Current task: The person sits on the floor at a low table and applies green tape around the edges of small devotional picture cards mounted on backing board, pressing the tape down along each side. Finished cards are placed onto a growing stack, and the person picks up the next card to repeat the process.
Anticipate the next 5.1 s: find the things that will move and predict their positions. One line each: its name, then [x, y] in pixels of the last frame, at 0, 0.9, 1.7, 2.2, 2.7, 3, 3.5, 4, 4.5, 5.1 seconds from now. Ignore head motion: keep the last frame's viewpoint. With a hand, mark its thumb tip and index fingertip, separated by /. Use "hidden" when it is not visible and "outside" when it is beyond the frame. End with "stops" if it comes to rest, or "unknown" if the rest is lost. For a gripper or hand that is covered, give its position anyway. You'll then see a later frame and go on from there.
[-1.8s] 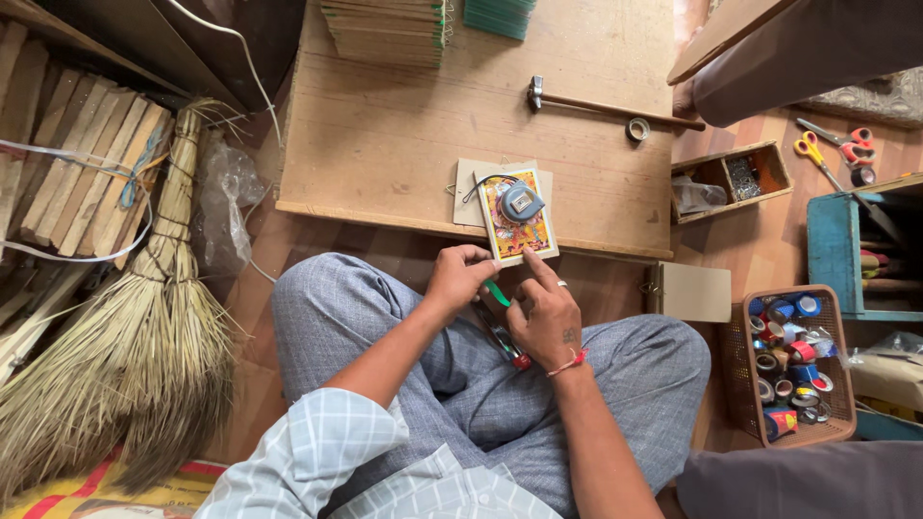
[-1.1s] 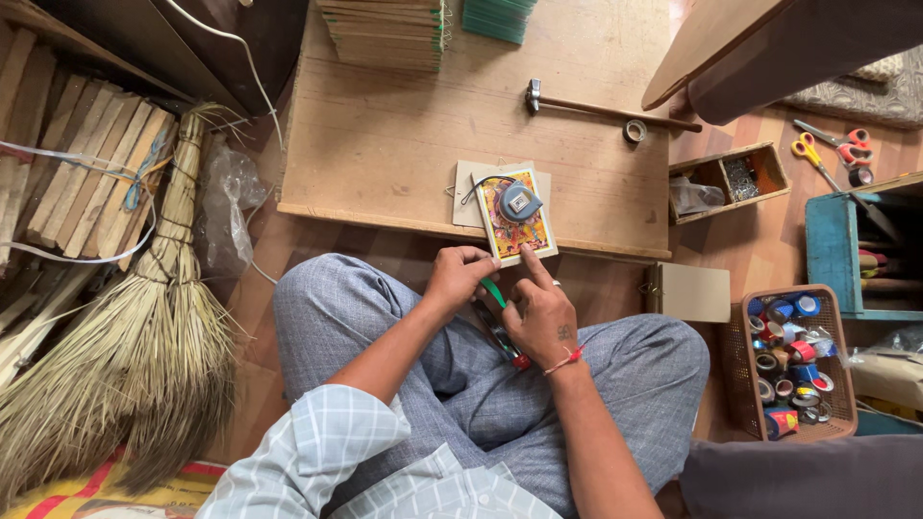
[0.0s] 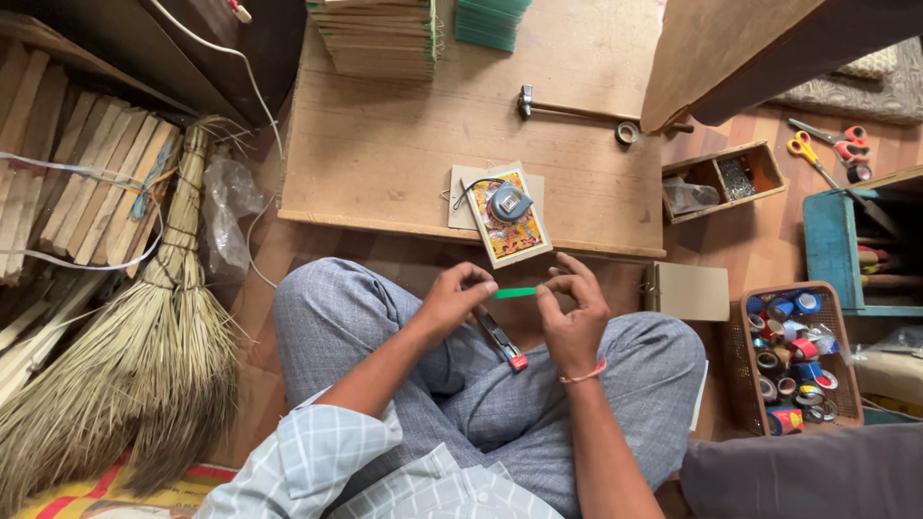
green tape strip: [515, 293] [527, 285] [524, 271] [523, 270] [534, 299] [520, 284] [527, 308] [524, 272] [521, 255] [520, 254]
left hand: [493, 286]/[491, 283] [488, 241]/[470, 169] [491, 237]/[468, 168] [493, 238]/[467, 167] [492, 241]/[472, 174] [497, 231]/[470, 171] [509, 328]/[514, 272] [499, 293]/[487, 291] [496, 264]/[475, 280] [495, 258]/[487, 258]
right hand: [541, 290]/[545, 286] [569, 274]/[564, 269] [562, 265]/[560, 262] [559, 263]/[557, 261] [556, 285]/[552, 283] [549, 291]/[546, 291] [555, 301]/[551, 301] [566, 259]/[570, 256] [547, 244]/[550, 244] [549, 244]/[552, 245]

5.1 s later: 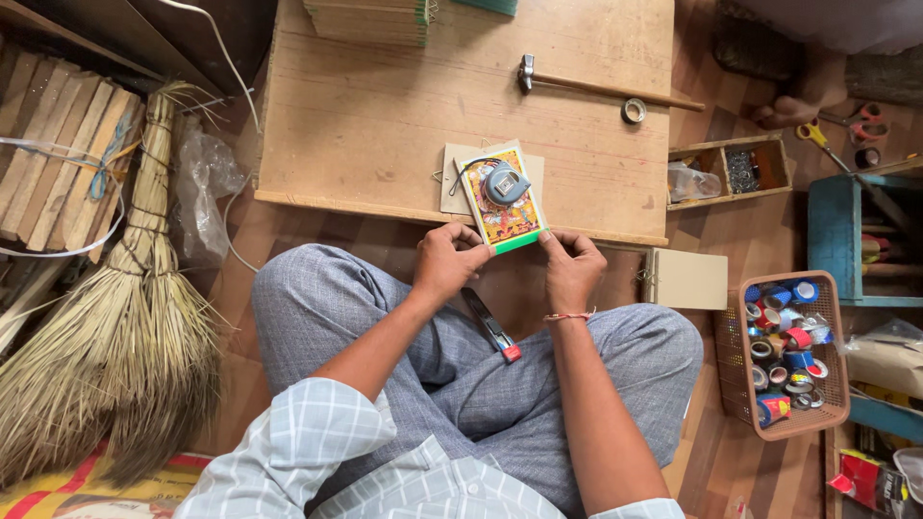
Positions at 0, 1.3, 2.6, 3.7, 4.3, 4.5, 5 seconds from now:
green tape strip: [516, 242] [513, 242] [514, 240] [509, 241] [509, 241] [509, 241] [498, 245]
utility knife with red end: [492, 326] [492, 326] [488, 323] [502, 286] [480, 323] stops
left hand: [490, 247]/[481, 246] [485, 248]/[479, 247] [482, 246]/[478, 249] [476, 245]/[476, 243] [465, 239]/[468, 237] [468, 231]/[466, 241] [484, 232]/[486, 248]
right hand: [547, 232]/[551, 232] [544, 229]/[549, 225] [486, 306]/[503, 294] [498, 309]/[498, 278] [496, 295]/[500, 282] [490, 249]/[521, 221] [490, 220]/[529, 182]

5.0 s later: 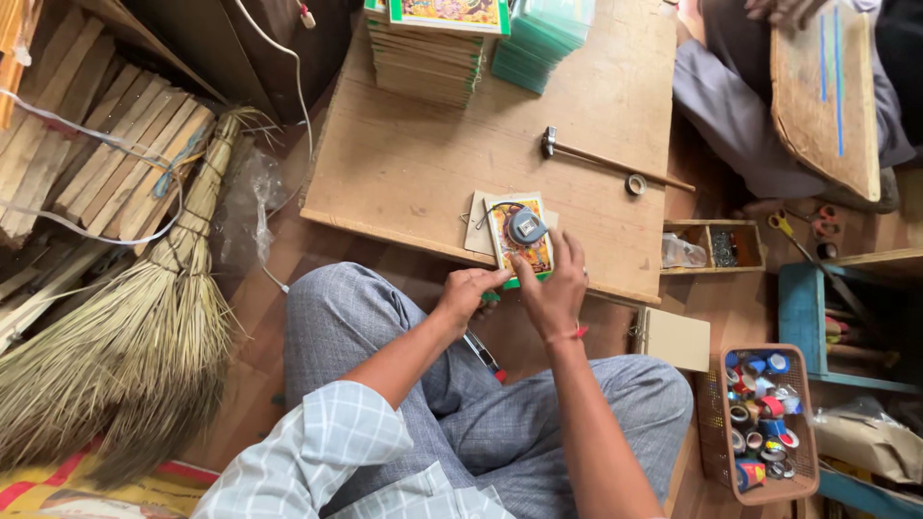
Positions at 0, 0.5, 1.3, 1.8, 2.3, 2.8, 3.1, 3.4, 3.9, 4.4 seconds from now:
grey-blue tape measure: [526, 228] [603, 241] [605, 243] [605, 241] [526, 248] stops
green tape strip: [518, 283] [530, 289] [514, 211] [515, 204] stops
green tape strip: [490, 297] [487, 302] [483, 310] [487, 304] [488, 303] [493, 315] [510, 316] [512, 321] [532, 289] [531, 283]
left hand: [506, 270]/[505, 285] [512, 280]/[507, 287] [501, 282]/[492, 298] [502, 281]/[497, 293] [503, 280]/[496, 294] [502, 298]/[499, 295] [510, 334]/[515, 287] [513, 338]/[518, 289] [512, 297]/[488, 294] [506, 283]/[488, 276]
right hand: [514, 259]/[552, 230] [577, 223]/[611, 217] [521, 270]/[518, 276] [591, 238]/[625, 224] [512, 261]/[533, 228] [562, 304]/[566, 294] [530, 323]/[521, 313] [528, 317]/[521, 312] [558, 282]/[560, 282] [561, 275]/[562, 276]

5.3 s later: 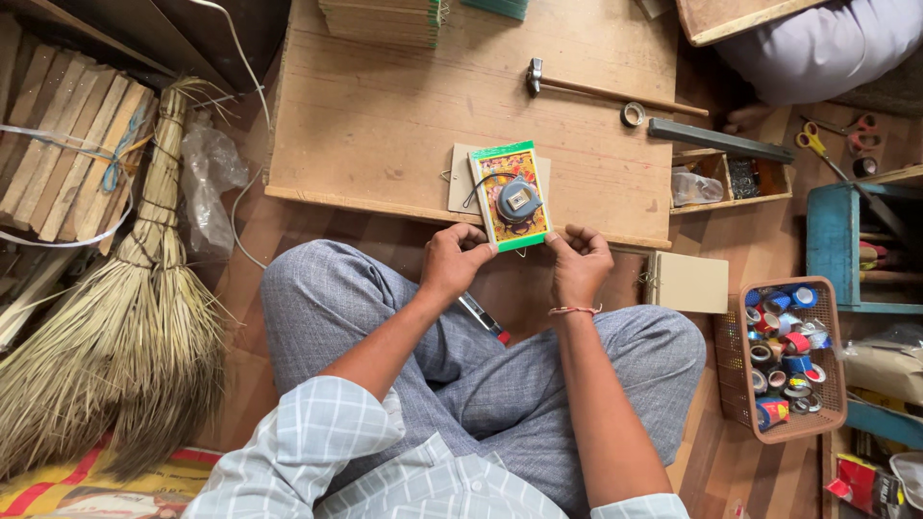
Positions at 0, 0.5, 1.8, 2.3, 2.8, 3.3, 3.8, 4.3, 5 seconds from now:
utility knife with red end: [483, 317] [483, 317] [483, 317] [483, 317] [478, 298] [568, 279] [540, 266] [594, 299] [572, 275]
right hand: [551, 229]/[567, 222] [551, 228]/[564, 220] [555, 222]/[556, 221] [523, 260]/[532, 253] [484, 306]/[483, 298] [580, 302]/[588, 285] [550, 295]/[544, 277] [548, 306]/[565, 287] [593, 306]/[582, 284]

